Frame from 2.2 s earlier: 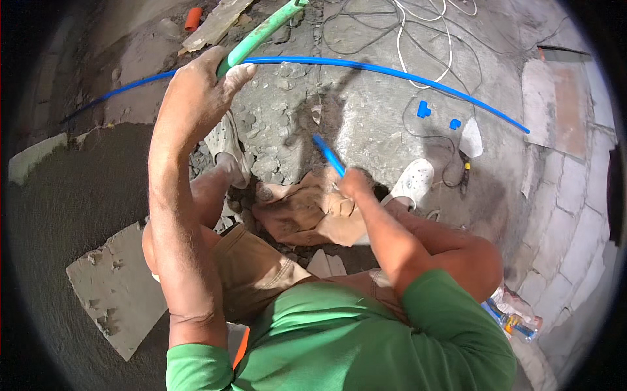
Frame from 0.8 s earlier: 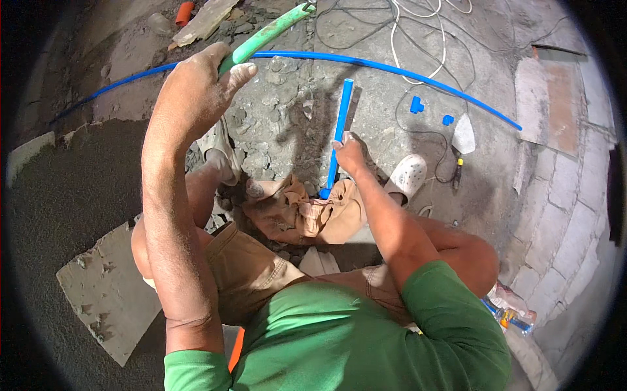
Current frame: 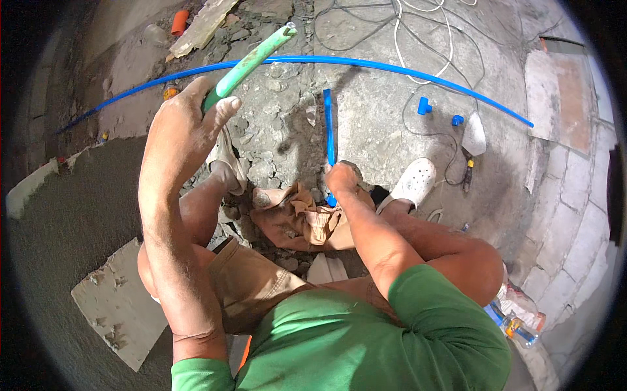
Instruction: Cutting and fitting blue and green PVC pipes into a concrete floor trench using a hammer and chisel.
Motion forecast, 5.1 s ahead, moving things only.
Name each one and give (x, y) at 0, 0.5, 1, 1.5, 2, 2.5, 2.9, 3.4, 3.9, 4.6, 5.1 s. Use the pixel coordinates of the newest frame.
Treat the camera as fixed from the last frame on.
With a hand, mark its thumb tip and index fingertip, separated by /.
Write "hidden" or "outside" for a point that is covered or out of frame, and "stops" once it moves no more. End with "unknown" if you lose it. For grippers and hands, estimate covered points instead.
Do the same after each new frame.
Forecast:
green pipe-handled chisel: (245, 65) (239, 69) (235, 71) (239, 70) (240, 74) (247, 72) (245, 71) (243, 75) (247, 74) (238, 75) (249, 64)
short blue PVC pipe: (330, 143) (335, 141) (335, 141) (333, 140) (331, 142) (331, 142) (331, 142) (331, 142) (331, 142) (332, 139) (437, 119)
left hand: (238, 101)/(215, 99) (233, 106)/(204, 110) (229, 110)/(202, 114) (232, 108)/(208, 109) (233, 110)/(211, 99) (235, 110)/(216, 105) (233, 110)/(216, 105) (228, 112)/(211, 104) (231, 110)/(214, 101) (229, 112)/(206, 105) (238, 104)/(217, 98)
right hand: (328, 166)/(336, 172) (332, 181)/(340, 187) (331, 183)/(342, 191) (330, 185)/(342, 185) (334, 176)/(343, 183) (317, 218)/(327, 217) (331, 186)/(342, 190) (328, 188)/(336, 190) (328, 189)/(336, 191) (331, 186)/(339, 186) (398, 158)/(399, 161)

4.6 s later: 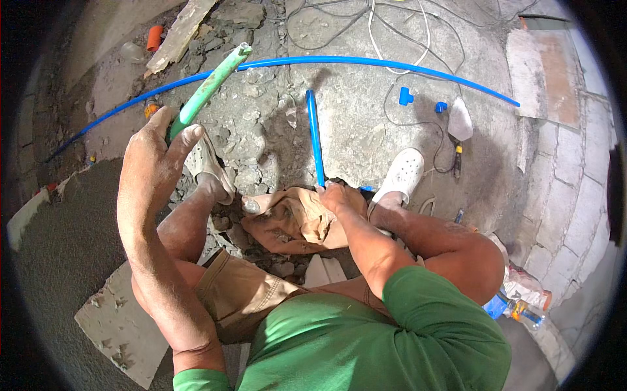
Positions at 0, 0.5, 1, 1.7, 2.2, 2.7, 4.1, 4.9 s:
green pipe-handled chisel: (206, 89) (214, 77) (194, 81) (224, 77) (232, 80) (197, 137) (298, 165) (315, 156)
short blue PVC pipe: (315, 140) (420, 108) (433, 114) stops
tan cloth: (300, 220) (300, 220) (299, 213) (304, 217) (321, 230) stops
claw hammer: hidden hidden hidden hidden hidden hidden (497, 288) (394, 193)
left hand: (200, 127)/(178, 122) (207, 118)/(188, 114) (192, 123)/(173, 116) (208, 122)/(190, 117) (211, 123)/(194, 121) (144, 193)/(155, 203) (299, 170)/(296, 183) (312, 164)/(312, 181)
right hand: (318, 187)/(327, 186) (382, 151)/(384, 155) (329, 174)/(334, 174) (328, 187)/(340, 187) (496, 157)/(492, 146) (382, 247)/(387, 242) (472, 299)/(473, 296) (386, 213)/(385, 217)

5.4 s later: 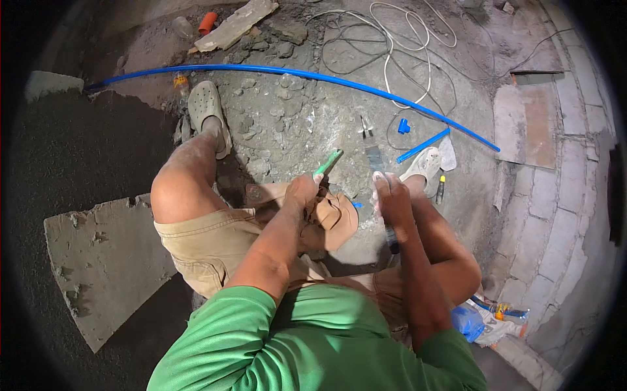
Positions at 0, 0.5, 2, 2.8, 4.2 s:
claw hammer: (378, 176) (356, 178) (401, 156) (361, 197) (368, 149)
right hand: (376, 180)/(377, 185) (362, 190)/(366, 194) (392, 163)/(390, 172) (356, 192)/(361, 201) (365, 161)/(374, 162)

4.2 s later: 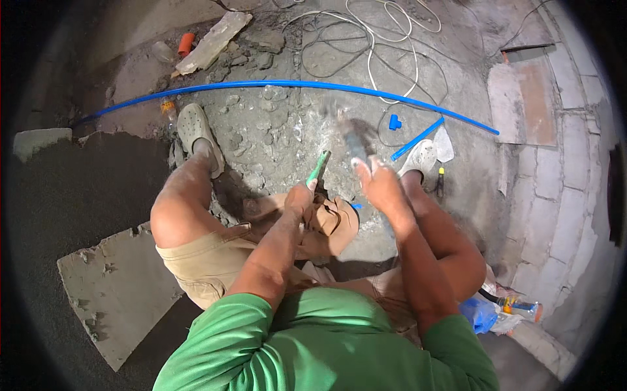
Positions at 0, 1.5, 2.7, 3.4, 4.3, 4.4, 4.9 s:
green pipe-handled chisel: (317, 168) (319, 167) (321, 172) (306, 159) (310, 172) (308, 172) (314, 173)
claw hammer: (360, 154) (361, 162) (360, 134) (369, 153) (377, 168) (375, 170) (355, 161)
left hand: (315, 181)/(307, 188) (313, 182)/(305, 190) (317, 180)/(307, 190) (312, 174)/(303, 174) (304, 185)/(300, 183) (304, 186)/(301, 185) (314, 181)/(310, 189)
right hand: (357, 168)/(368, 166) (355, 162)/(367, 171) (354, 133)/(365, 142) (369, 159)/(372, 169) (373, 171)/(374, 177) (372, 173)/(373, 180) (358, 170)/(365, 174)

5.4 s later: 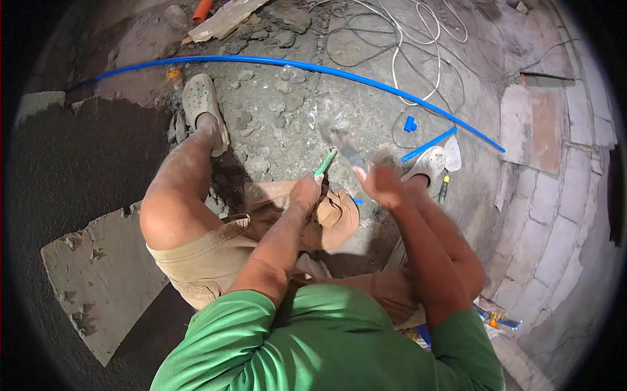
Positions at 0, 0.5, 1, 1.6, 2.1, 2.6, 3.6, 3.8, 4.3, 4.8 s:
green pipe-handled chisel: (324, 164) (325, 163) (327, 170) (325, 171) (323, 171) (323, 168) (322, 169) (322, 168) (312, 164) (324, 175)
claw hammer: (359, 164) (363, 151) (387, 138) (367, 182) (385, 153) (428, 107) (419, 70) (362, 178) (398, 125) (387, 151)
left hand: (320, 176)/(312, 179) (322, 176)/(315, 179) (317, 184)/(309, 183) (319, 184)/(311, 184) (316, 187)/(311, 186) (314, 182)/(309, 183) (317, 182)/(310, 184) (320, 179)/(312, 181) (305, 176)/(297, 176) (318, 186)/(310, 186)
right hand: (357, 165)/(371, 166) (364, 152)/(377, 152) (376, 155)/(388, 152) (367, 184)/(383, 181) (378, 164)/(393, 162) (394, 137)/(411, 125) (391, 97)/(398, 101) (361, 175)/(376, 174) (392, 132)/(386, 145) (378, 179)/(386, 175)

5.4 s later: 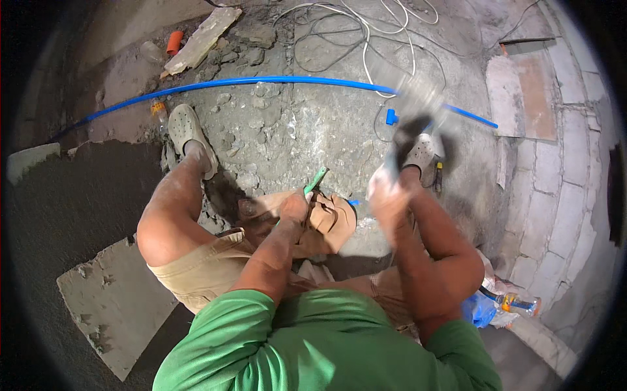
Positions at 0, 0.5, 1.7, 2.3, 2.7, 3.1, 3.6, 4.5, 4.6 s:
green pipe-handled chisel: (315, 181) (315, 180) (316, 180) (289, 189) (303, 169) (311, 171) (313, 172) (304, 172) (294, 154)
claw hammer: (397, 156) (395, 168) (362, 184) (345, 182) (356, 151) (336, 153) (348, 124) (356, 160) (366, 156)
left hand: (309, 194)/(301, 195) (309, 193)/(301, 194) (313, 188)/(305, 189) (293, 196)/(290, 199) (306, 177)/(298, 187) (311, 182)/(304, 188) (312, 183)/(305, 189) (306, 176)/(297, 180) (302, 168)/(294, 176)
right hand: (370, 175)/(384, 166) (368, 182)/(380, 176) (356, 185)/(367, 187) (345, 191)/(354, 193) (356, 163)/(364, 167) (336, 164)/(353, 163) (339, 148)/(355, 146) (354, 161)/(365, 170) (363, 161)/(374, 171)

